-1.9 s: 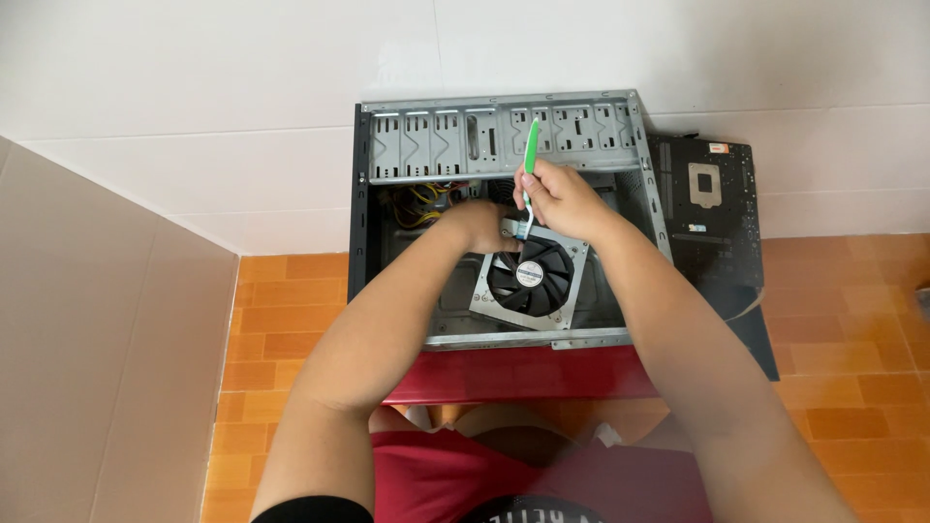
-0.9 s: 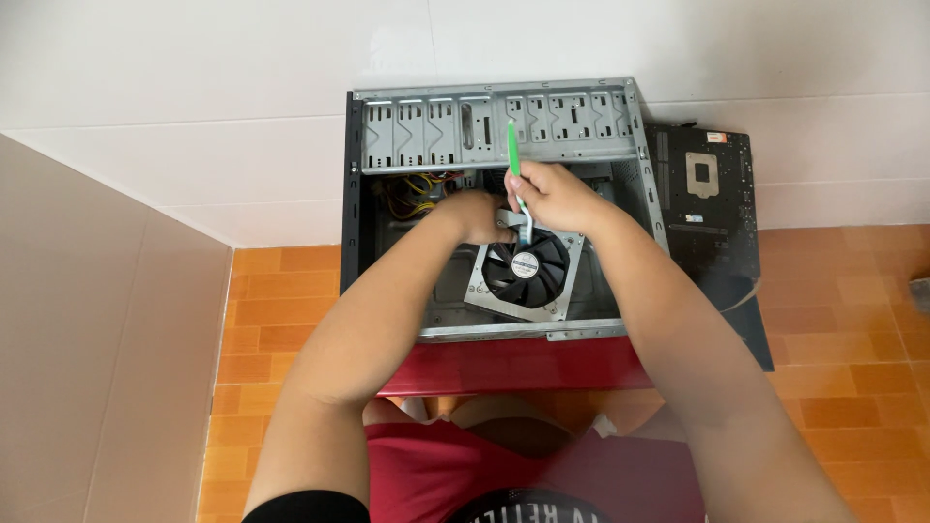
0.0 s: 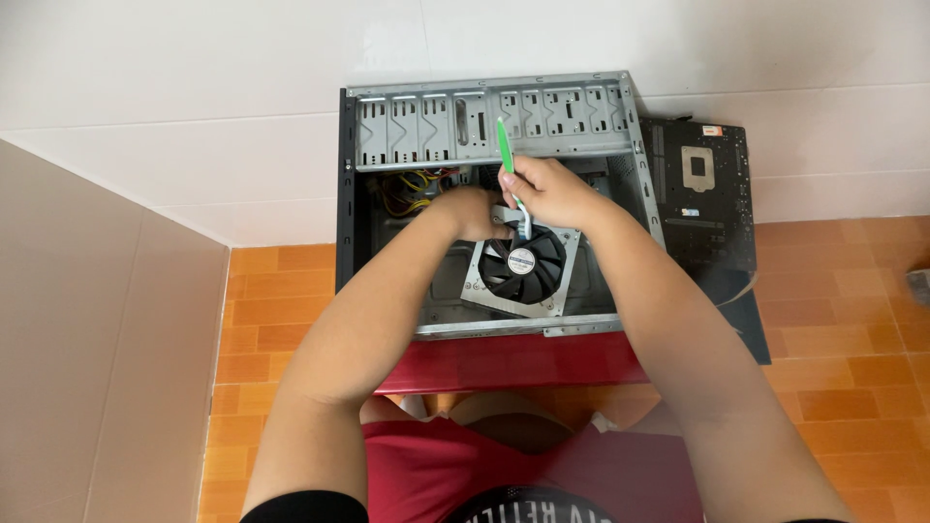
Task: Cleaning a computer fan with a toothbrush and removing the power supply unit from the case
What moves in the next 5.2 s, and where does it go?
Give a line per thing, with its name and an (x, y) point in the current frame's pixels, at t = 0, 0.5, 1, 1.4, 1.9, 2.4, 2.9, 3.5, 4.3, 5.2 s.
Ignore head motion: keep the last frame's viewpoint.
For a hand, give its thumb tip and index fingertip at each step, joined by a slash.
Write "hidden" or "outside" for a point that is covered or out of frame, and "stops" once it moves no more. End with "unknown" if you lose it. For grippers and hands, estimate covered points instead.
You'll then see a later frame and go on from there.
green and white toothbrush: (511, 177) (511, 172) (515, 170) (516, 168) (515, 169) (513, 171) (511, 175) (510, 177) (514, 167) (507, 202)
right hand: (506, 174)/(509, 199) (509, 168)/(508, 194) (510, 164)/(509, 188) (513, 165)/(512, 187) (513, 166)/(509, 185) (509, 169)/(510, 191) (507, 172)/(506, 193) (506, 173)/(507, 194) (511, 164)/(505, 177) (503, 199)/(499, 210)

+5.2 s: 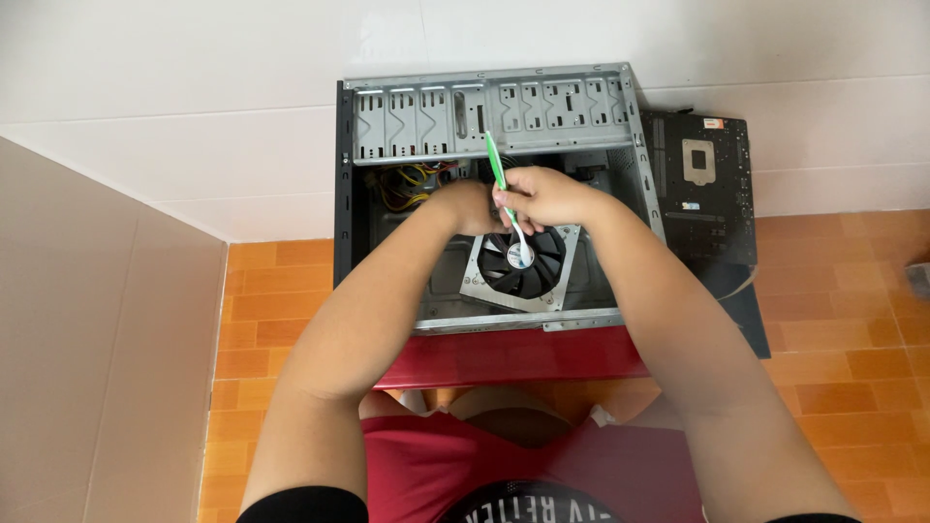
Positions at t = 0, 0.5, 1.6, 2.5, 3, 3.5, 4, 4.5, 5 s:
green and white toothbrush: (506, 196) (501, 197) (509, 164) (508, 188) (509, 162) (549, 120) (525, 147) (522, 154) (520, 160)
left hand: (515, 231)/(499, 213) (516, 230)/(503, 213) (516, 225)/(505, 195) (515, 229)/(495, 201) (513, 225)/(500, 195) (516, 208)/(499, 192) (475, 185)/(486, 175) (492, 181)/(478, 186) (496, 165)/(473, 194)
right hand: (501, 193)/(497, 204) (496, 196)/(495, 204) (501, 159)/(500, 179) (496, 186)/(510, 207) (503, 169)/(489, 162) (546, 113)/(533, 116) (517, 148)/(511, 147) (509, 157)/(506, 156) (508, 161)/(506, 156)

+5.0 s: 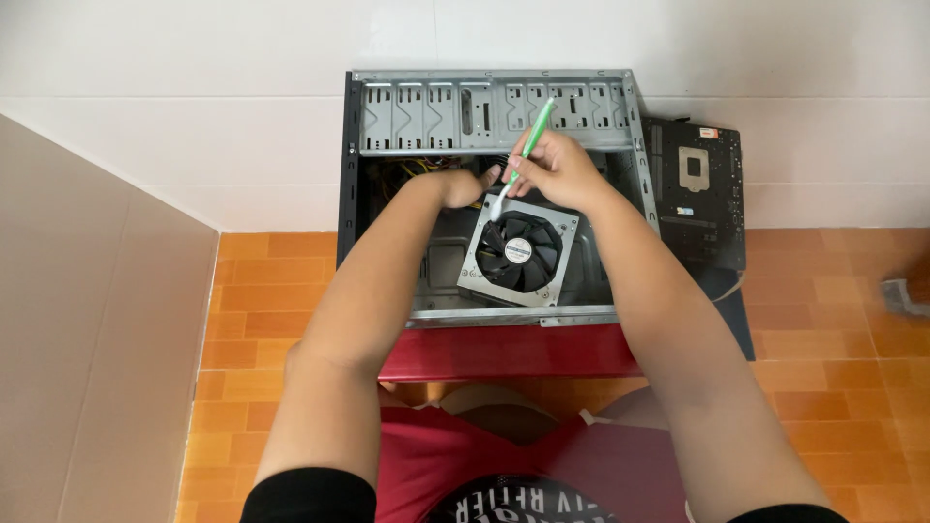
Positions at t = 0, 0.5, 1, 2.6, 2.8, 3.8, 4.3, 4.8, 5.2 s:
green and white toothbrush: (523, 158) (525, 160) (528, 147) (522, 160) (517, 168) (524, 171) (525, 181) stops
left hand: (498, 163)/(473, 192) (478, 197)/(467, 200) (537, 161)/(542, 175) (619, 149)/(730, 119) (538, 91)/(547, 116) (500, 219)/(484, 203) stops
right hand: (512, 159)/(509, 154) (513, 161)/(511, 156) (511, 160)/(511, 148) (514, 165)/(510, 163) (507, 170)/(506, 176) (516, 165)/(511, 169) (517, 174)/(512, 178) (516, 171)/(510, 176) (510, 178)/(505, 182)

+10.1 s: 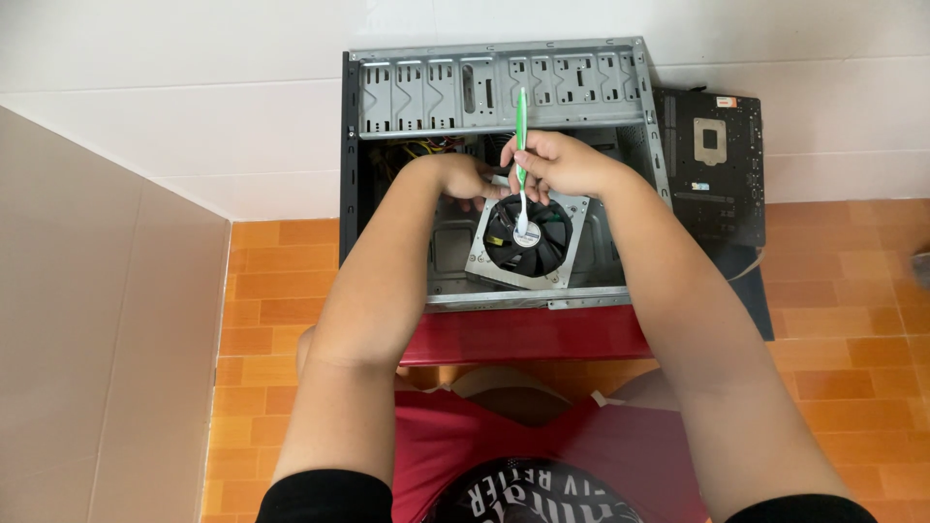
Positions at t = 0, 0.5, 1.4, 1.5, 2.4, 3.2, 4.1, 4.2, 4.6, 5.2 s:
green and white toothbrush: (522, 160) (523, 160) (519, 170) (523, 172) (523, 174) (526, 174) (525, 193) (527, 197) (525, 180) (531, 151)
right hand: (518, 152)/(506, 157) (517, 152)/(510, 159) (513, 161)/(506, 171) (514, 161)/(508, 174) (517, 165)/(511, 176) (520, 166)/(515, 179) (518, 184)/(516, 197) (516, 189)/(517, 201) (518, 177)/(515, 187) (528, 146)/(515, 151)

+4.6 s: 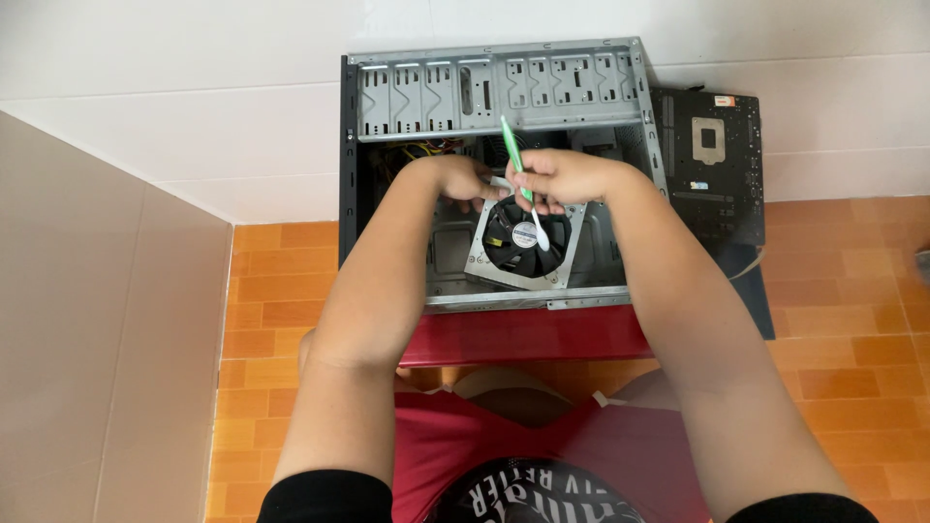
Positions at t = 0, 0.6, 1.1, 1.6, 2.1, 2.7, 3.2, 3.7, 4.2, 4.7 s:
green and white toothbrush: (523, 182) (529, 153) (532, 145) (529, 151) (529, 146) (522, 150) (519, 156) (522, 151) (521, 151) (515, 160)
left hand: (511, 195)/(489, 180) (509, 195)/(490, 179) (510, 195)/(489, 179) (511, 195)/(489, 182) (511, 195)/(490, 180) (514, 209)/(490, 182) (519, 214)/(482, 209) stops
right hand: (516, 178)/(513, 188) (526, 147)/(513, 152) (527, 140)/(518, 145) (525, 143)/(516, 148) (527, 143)/(515, 151) (520, 152)/(512, 160) (516, 154)/(510, 168) (517, 146)/(516, 167) (513, 147)/(515, 168) (506, 157)/(514, 177)

